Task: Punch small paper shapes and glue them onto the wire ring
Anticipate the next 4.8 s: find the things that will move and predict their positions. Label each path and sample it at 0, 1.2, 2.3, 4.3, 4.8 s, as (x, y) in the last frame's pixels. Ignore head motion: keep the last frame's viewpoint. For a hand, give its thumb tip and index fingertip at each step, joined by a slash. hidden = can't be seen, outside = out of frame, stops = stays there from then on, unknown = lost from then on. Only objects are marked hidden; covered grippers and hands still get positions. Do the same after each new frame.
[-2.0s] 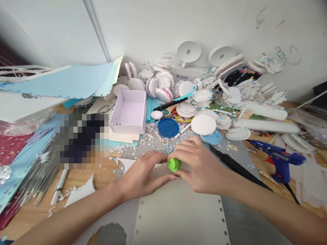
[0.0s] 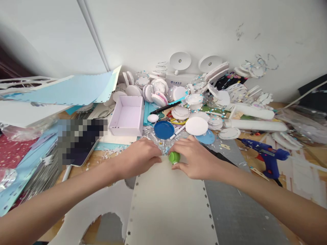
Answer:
green paper punch: (174, 158) (177, 154) (175, 159) (186, 151) (193, 177)
cream paper sheet with punched edges: (171, 204) (167, 204) (164, 204) hidden (145, 227)
left hand: (160, 159)/(155, 164) (149, 166)/(137, 179) (151, 167)/(150, 156) unknown
right hand: (173, 166)/(174, 160) (177, 166)/(177, 159) (175, 169)/(177, 163) (180, 159)/(182, 153) (188, 184)/(187, 180)

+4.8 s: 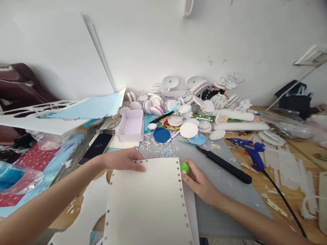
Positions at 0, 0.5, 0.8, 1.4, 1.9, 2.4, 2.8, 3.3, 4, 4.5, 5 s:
green paper punch: (185, 167) (176, 156) (174, 151) (174, 152) (174, 152) (174, 151) (172, 153) (171, 156) stops
cream paper sheet with punched edges: (147, 204) (157, 193) (159, 185) (158, 184) (158, 185) (158, 186) (158, 186) (157, 188) (157, 192) (156, 192) (152, 190)
left hand: (148, 169)/(141, 175) (164, 161)/(152, 166) (165, 155)/(156, 161) (164, 155)/(155, 158) (164, 155)/(156, 159) (163, 155)/(155, 160) (163, 156)/(156, 162) (162, 155)/(158, 163) (169, 171)/(162, 158) (172, 165)/(162, 159) (157, 155)/(154, 161)
right hand: (181, 172)/(181, 171) (177, 164)/(179, 160) (173, 160)/(176, 155) (174, 159)/(172, 154) (173, 160)/(171, 153) (174, 159)/(171, 152) (172, 160)/(170, 155) (171, 164)/(169, 157) (170, 163)/(172, 160) (172, 161)/(172, 159) (169, 164)/(170, 158)

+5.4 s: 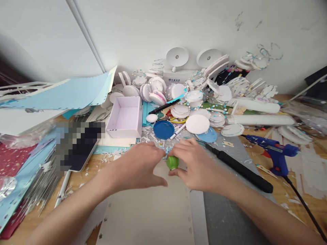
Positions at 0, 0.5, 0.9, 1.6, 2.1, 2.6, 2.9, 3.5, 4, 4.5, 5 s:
green paper punch: (172, 162) (172, 161) (175, 158) (173, 160) (177, 156) (174, 160) (174, 160) (179, 145) (178, 144) (181, 170) (211, 175)
cream paper sheet with punched edges: (148, 211) (148, 211) (143, 206) (142, 211) (141, 207) (138, 212) (141, 211) (146, 205) (136, 227) (134, 231) (179, 221)
left hand: (166, 177)/(161, 167) (174, 172)/(162, 164) (155, 159)/(147, 166) (177, 168)/(165, 163) (156, 157)/(151, 165) (174, 174)/(164, 162) (177, 168)/(167, 164) (168, 162)/(163, 171) (140, 167)/(139, 177) (89, 168)/(90, 165) (129, 169)/(130, 159)
right hand: (171, 170)/(176, 166) (173, 166)/(178, 164) (173, 167)/(177, 161) (177, 164)/(180, 164) (174, 166)/(176, 158) (174, 166)/(178, 163) (177, 164)/(181, 164) (176, 148)/(183, 154) (171, 152)/(174, 148) (177, 178)/(177, 175) unknown

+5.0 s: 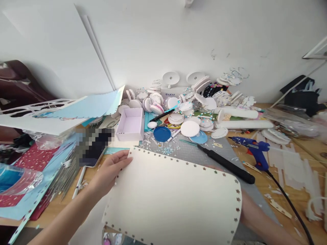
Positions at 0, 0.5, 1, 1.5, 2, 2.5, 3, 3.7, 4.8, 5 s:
green paper punch: (198, 164) (223, 168) (212, 161) (203, 154) (203, 143) (192, 145) (195, 150) stops
cream paper sheet with punched edges: (173, 199) (174, 202) (173, 202) (174, 202) (174, 202) (174, 202) (175, 203) (175, 206) (172, 201) (172, 203)
left hand: (135, 158)/(135, 154) (138, 169)/(134, 168) (139, 173)/(138, 169) (139, 175)/(138, 173) (140, 174)/(137, 174) (139, 175)/(133, 176) (140, 173)/(137, 172) (149, 166)/(152, 170) (145, 175)/(154, 171) (139, 180)/(153, 172)

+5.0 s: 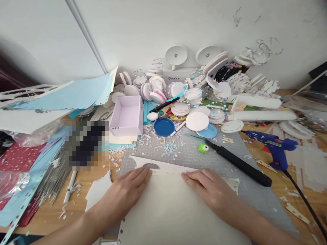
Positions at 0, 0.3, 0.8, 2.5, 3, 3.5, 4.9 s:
cream paper sheet with punched edges: (176, 212) (175, 217) (175, 226) (165, 236) (164, 237) (159, 233) (156, 223)
white foam oval piece: (232, 126) (232, 126) (232, 126) (242, 144) (232, 82) (220, 87) (220, 87)
left hand: (137, 185)/(154, 174) (133, 191)/(151, 175) (168, 178)/(167, 175) (155, 190)/(147, 202) (155, 192)/(142, 203) (154, 188)/(149, 200) (120, 172)/(116, 181)
right hand: (194, 187)/(181, 175) (200, 194)/(186, 181) (200, 189)/(190, 183) (265, 138)/(248, 136) (245, 83)/(250, 66) (259, 176)/(241, 157) (200, 193)/(212, 201)

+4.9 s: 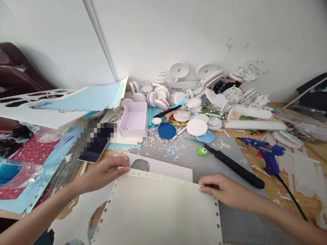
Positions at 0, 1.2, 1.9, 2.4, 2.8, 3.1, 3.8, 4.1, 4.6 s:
cream paper sheet with punched edges: (159, 212) (154, 209) (157, 211) (157, 215) (158, 219) (159, 221) (193, 214) (205, 212) (194, 203)
white foam board with round cutouts: (156, 169) (156, 169) (156, 169) (156, 169) (156, 169) (156, 169) (147, 183) (141, 174) (140, 183)
left hand: (130, 166)/(125, 174) (152, 176)/(157, 157) (174, 185)/(177, 182) (179, 176)/(178, 185) (180, 184)/(176, 189) (181, 186)/(175, 193) (151, 201)/(164, 190) (169, 181)/(171, 161) (162, 157)/(165, 158)
right hand: (199, 189)/(210, 198) (195, 176)/(193, 184) (199, 190)/(186, 184) (204, 186)/(180, 176) (188, 186)/(186, 194) (187, 186)/(191, 201) unknown

